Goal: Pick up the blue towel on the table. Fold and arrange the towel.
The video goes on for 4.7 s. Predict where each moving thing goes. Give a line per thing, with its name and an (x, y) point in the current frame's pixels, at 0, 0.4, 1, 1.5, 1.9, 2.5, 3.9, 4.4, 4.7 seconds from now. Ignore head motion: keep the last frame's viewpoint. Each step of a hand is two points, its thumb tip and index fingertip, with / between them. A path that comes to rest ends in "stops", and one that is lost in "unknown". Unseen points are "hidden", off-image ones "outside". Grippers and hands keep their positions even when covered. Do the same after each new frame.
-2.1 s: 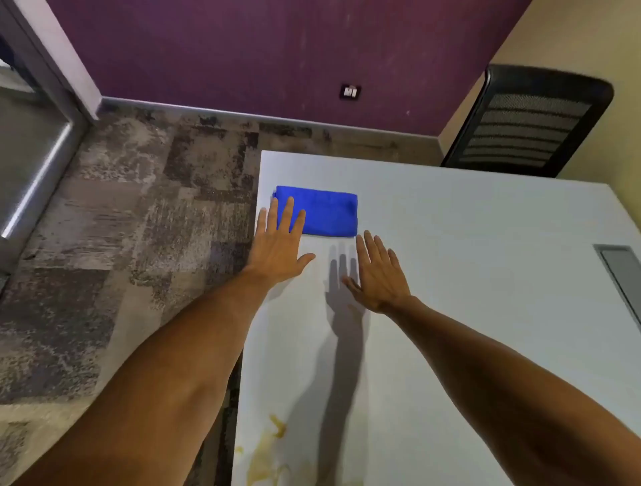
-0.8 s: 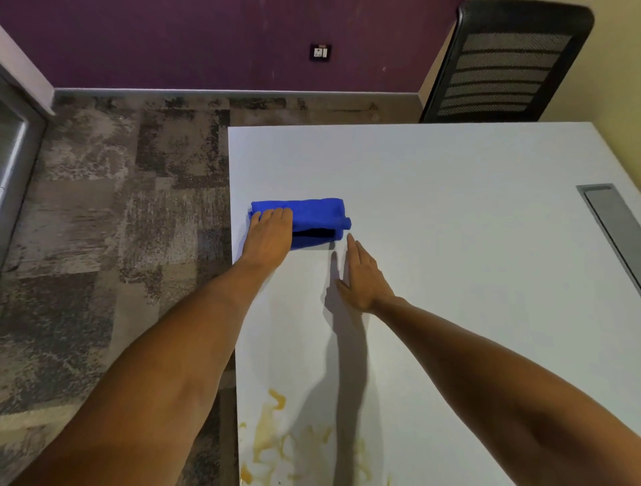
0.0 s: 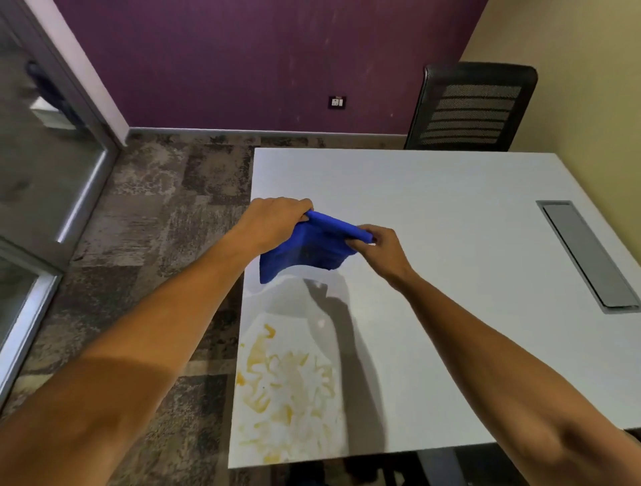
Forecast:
blue microfiber towel: (314, 240) (381, 316) (436, 418) (386, 475) (370, 463) (337, 471) outside (397, 476) outside
left hand: (303, 212)/(304, 218) (339, 300)/(337, 291) (348, 373)/(350, 375) (303, 426)/(302, 424) outside/(235, 408) outside/(224, 390) outside (296, 472)/(333, 470) outside
right hand: (353, 245)/(350, 238) (423, 275)/(411, 274) (501, 364)/(482, 341) (455, 441)/(424, 421) (403, 418)/(380, 393) (390, 466)/(377, 427) (485, 463)/(469, 464) (529, 429)/(470, 403) (482, 476)/(469, 420)

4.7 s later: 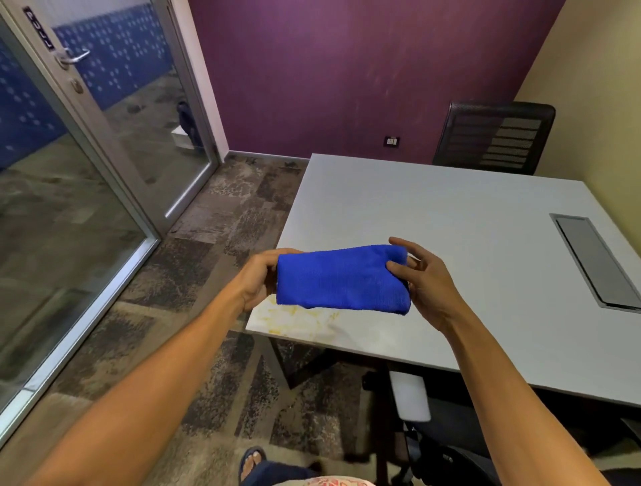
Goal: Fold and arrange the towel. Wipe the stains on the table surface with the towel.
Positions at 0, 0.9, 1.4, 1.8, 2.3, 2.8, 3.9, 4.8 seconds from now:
blue microfiber towel: (343, 280) (344, 321) (326, 311) (325, 311) (324, 313) (310, 293) (278, 291) (321, 325)
left hand: (284, 267)/(308, 261) (343, 304)/(337, 309) (331, 307)/(325, 288) (343, 322)/(349, 300) (344, 325)/(348, 303) (328, 293)/(321, 277) (295, 291)/(286, 275) (342, 337)/(342, 313)
right hand: (387, 267)/(388, 243) (364, 295)/(366, 285) (374, 298)/(392, 291) (387, 312)/(407, 303) stops

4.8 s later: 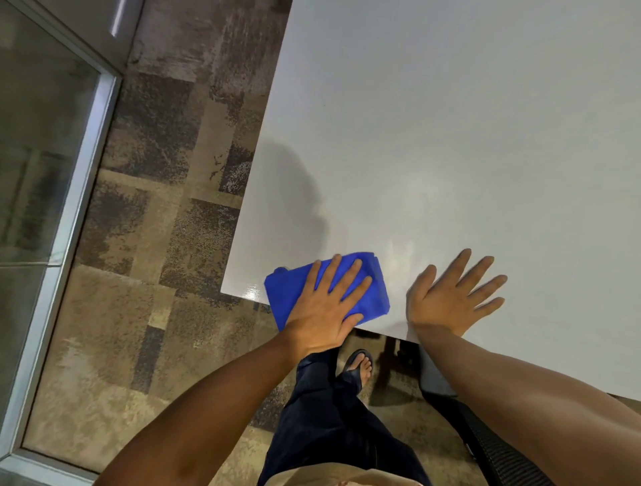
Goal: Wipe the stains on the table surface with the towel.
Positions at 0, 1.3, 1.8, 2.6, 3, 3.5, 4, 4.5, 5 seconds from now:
blue microfiber towel: (327, 292) (277, 175) (259, 260) (346, 223) (310, 176) (255, 230) (276, 283) (351, 295) (352, 194)
left hand: (358, 313)/(362, 274) (308, 176)/(290, 145) (293, 261)/(275, 228) (376, 235)/(374, 201) (340, 180)/(330, 148) (294, 236)/(264, 199) (305, 292)/(296, 256) (373, 314)/(387, 277) (379, 208)/(382, 175)

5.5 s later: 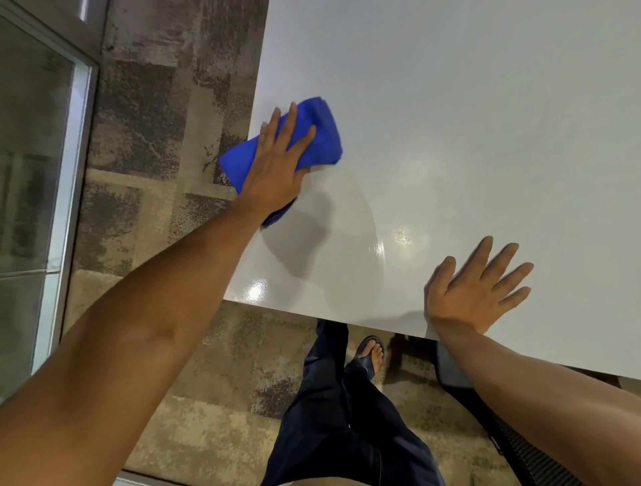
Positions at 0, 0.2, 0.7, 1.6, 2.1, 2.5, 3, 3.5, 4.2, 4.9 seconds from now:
blue microfiber towel: (283, 153) (268, 182) (282, 288) (275, 160) (359, 270) (343, 316) (261, 139) (312, 177) (326, 289) (131, 372)
left hand: (302, 166)/(306, 132) (279, 195)/(291, 165) (288, 300)/(308, 274) (301, 158)/(297, 131) (374, 277)/(394, 264) (364, 319)/(378, 320) (259, 117)/(268, 119) (337, 179)/(339, 152) (342, 314)/(355, 282) (134, 369)/(123, 357)

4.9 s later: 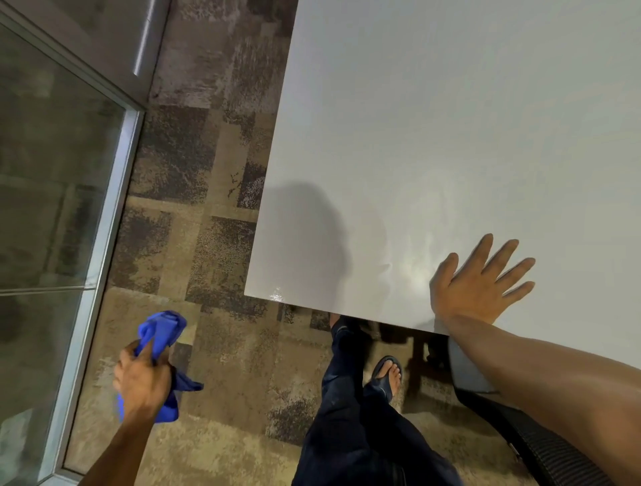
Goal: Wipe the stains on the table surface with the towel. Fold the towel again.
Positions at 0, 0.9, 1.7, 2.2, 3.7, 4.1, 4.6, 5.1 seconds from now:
blue microfiber towel: (158, 363) (245, 447) outside outside outside outside outside outside
left hand: (161, 359)/(152, 349) (189, 424)/(228, 416) outside/(216, 459) outside outside outside outside outside
right hand: (457, 262)/(494, 246) (429, 280)/(435, 265) (281, 445)/(284, 455) outside outside outside outside outside

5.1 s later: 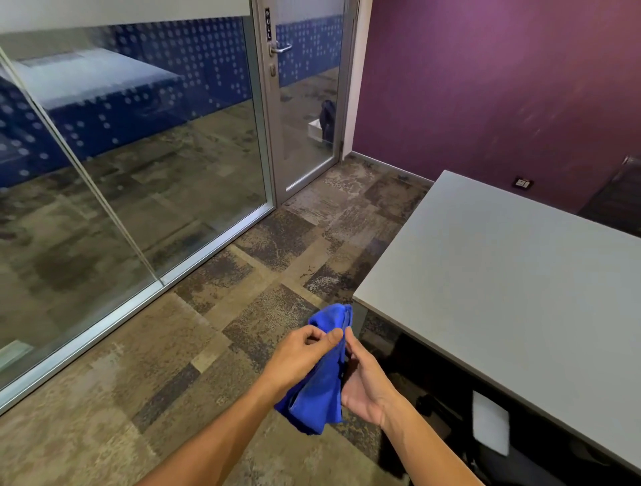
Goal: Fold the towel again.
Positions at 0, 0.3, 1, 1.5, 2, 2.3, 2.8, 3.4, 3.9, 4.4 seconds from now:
blue microfiber towel: (319, 375) (319, 374) (310, 354) (316, 324) (324, 329) (284, 334) (323, 365) (341, 339) (350, 362) (362, 345)
left hand: (346, 338)/(330, 346) (322, 338)/(310, 346) (285, 330)/(290, 327) (272, 344)/(285, 324) (266, 327)/(266, 329) (264, 315)/(270, 324) (286, 296)/(290, 280) (323, 321)/(344, 336) (318, 340)/(310, 319) (383, 369)/(356, 326)
right hand: (332, 336)/(311, 343) (339, 342)/(318, 344) (333, 339)/(327, 332) (351, 337)/(343, 320) (361, 302)/(357, 288) (369, 315)/(357, 292) (321, 341)/(319, 331) (348, 341)/(354, 311) (385, 359)/(359, 349) (377, 352)/(361, 344)

